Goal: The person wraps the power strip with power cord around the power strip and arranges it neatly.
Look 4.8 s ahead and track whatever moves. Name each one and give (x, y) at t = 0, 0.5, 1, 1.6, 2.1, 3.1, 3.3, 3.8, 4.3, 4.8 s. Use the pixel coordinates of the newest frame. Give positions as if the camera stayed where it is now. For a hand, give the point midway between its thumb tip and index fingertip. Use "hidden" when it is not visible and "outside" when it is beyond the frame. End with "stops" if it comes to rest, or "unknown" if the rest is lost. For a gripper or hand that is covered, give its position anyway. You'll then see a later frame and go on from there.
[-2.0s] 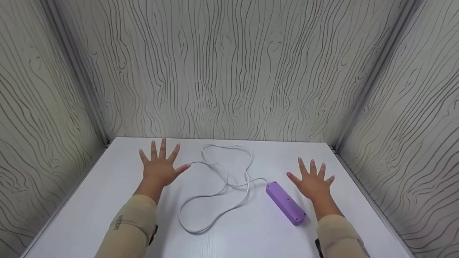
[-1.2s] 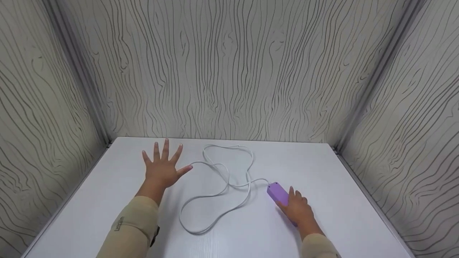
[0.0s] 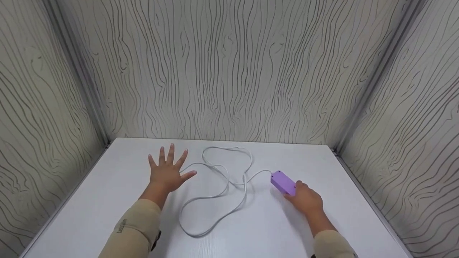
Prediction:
purple power strip with white cord: (290, 189) (284, 183) (270, 177) (257, 173) (254, 167) (280, 155) (281, 155) (270, 163) (268, 166) (262, 174)
right hand: (297, 197) (290, 192) (277, 186) (264, 181) (261, 175) (286, 161) (286, 161) (275, 168) (271, 173) (264, 181)

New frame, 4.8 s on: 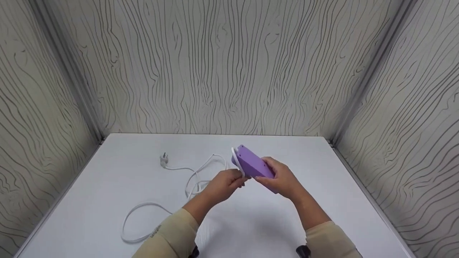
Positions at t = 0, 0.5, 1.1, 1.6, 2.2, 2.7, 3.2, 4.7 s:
purple power strip with white cord: (258, 168) (255, 186) (252, 195) (251, 201) (251, 187) (262, 169) (263, 161) (254, 168)
left hand: (254, 186) (247, 197) (237, 190) (236, 188) (237, 177) (238, 178) (240, 183) (232, 176)
right hand: (261, 175) (257, 193) (255, 203) (256, 209) (255, 193) (268, 176) (268, 169) (258, 177)

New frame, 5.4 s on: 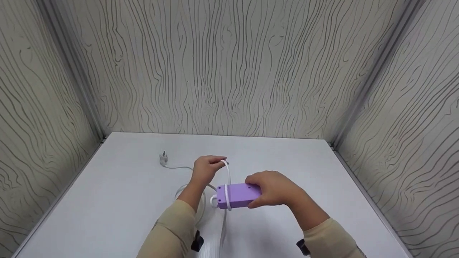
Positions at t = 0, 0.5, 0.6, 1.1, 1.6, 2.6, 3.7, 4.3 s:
purple power strip with white cord: (247, 196) (247, 190) (248, 186) (253, 170) (253, 161) (270, 150) (261, 149) (255, 162)
left hand: (231, 167) (232, 168) (232, 167) (239, 166) (242, 169) (241, 183) (234, 181) (237, 189)
right hand: (252, 202) (252, 197) (253, 194) (258, 177) (261, 170) (276, 155) (268, 158) (260, 171)

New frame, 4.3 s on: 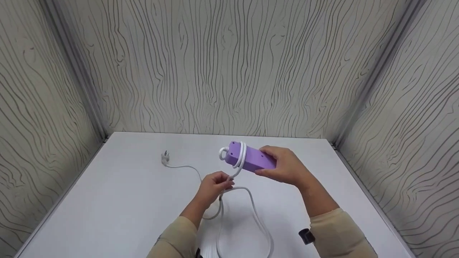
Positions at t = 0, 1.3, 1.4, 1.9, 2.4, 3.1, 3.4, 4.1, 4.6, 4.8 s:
purple power strip with white cord: (256, 161) (247, 199) (248, 197) (249, 188) (251, 176) (250, 169) (252, 165) (249, 164) (258, 155) (264, 150)
left hand: (238, 188) (233, 178) (233, 178) (237, 179) (241, 178) (247, 183) (242, 180) (250, 184) (231, 189) (218, 186)
right hand: (261, 170) (252, 207) (253, 205) (255, 196) (258, 185) (254, 170) (256, 168) (253, 167) (263, 159) (271, 154)

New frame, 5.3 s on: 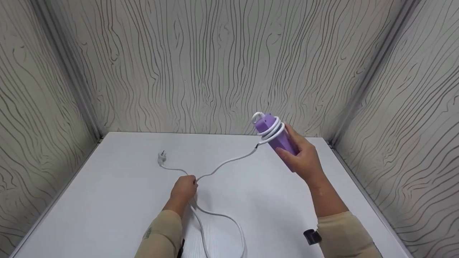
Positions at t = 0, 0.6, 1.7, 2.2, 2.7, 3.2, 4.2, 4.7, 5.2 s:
purple power strip with white cord: (279, 140) (283, 143) (266, 157) (265, 157) (266, 155) (264, 160) (260, 171) (258, 182) (253, 192)
left hand: (202, 191) (201, 162) (244, 173) (250, 177) (250, 182) (254, 187) (254, 196) (256, 198) (249, 191)
right hand: (286, 143) (290, 144) (271, 159) (270, 160) (273, 160) (269, 165) (264, 176) (260, 187) (257, 197)

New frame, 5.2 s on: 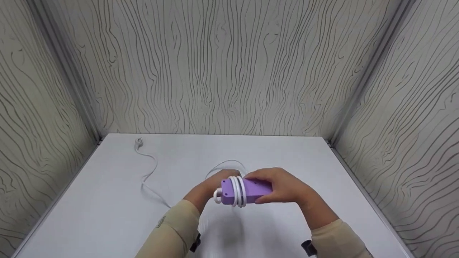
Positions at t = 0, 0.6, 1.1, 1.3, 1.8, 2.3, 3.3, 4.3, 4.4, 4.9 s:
purple power strip with white cord: (251, 191) (250, 197) (250, 196) (250, 193) (254, 182) (257, 172) (266, 153) (255, 163) (254, 166) (248, 179)
left hand: (248, 190) (241, 177) (238, 168) (239, 167) (244, 170) (247, 174) (253, 190) (247, 190) (246, 188) (229, 186)
right hand: (255, 197) (253, 204) (254, 202) (255, 199) (258, 189) (261, 180) (273, 159) (261, 170) (259, 175) (253, 188)

